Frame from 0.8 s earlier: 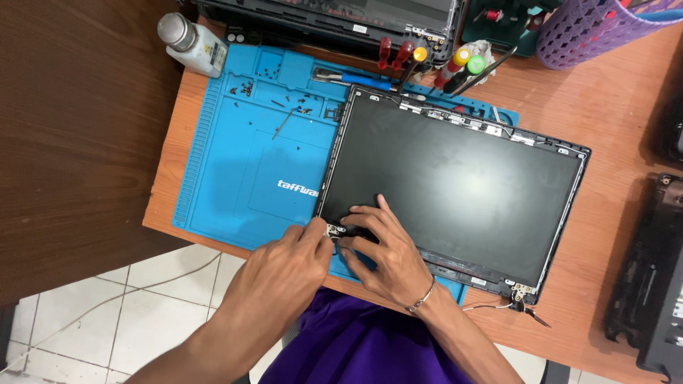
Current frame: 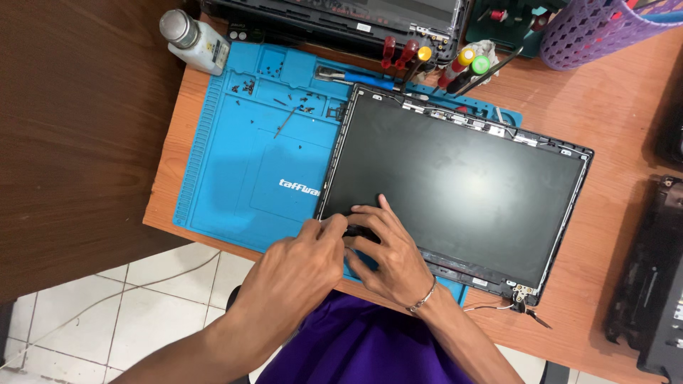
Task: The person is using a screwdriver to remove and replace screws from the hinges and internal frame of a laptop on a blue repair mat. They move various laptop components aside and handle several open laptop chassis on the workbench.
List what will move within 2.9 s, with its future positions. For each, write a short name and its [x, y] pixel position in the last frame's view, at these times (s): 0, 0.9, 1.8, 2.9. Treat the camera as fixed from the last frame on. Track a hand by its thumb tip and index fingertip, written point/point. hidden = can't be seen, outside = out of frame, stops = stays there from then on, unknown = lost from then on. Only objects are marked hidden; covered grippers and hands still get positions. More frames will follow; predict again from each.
left hand: [301, 253]/[307, 250] [303, 256]/[307, 249] [303, 251]/[311, 243] [288, 265]/[300, 249]

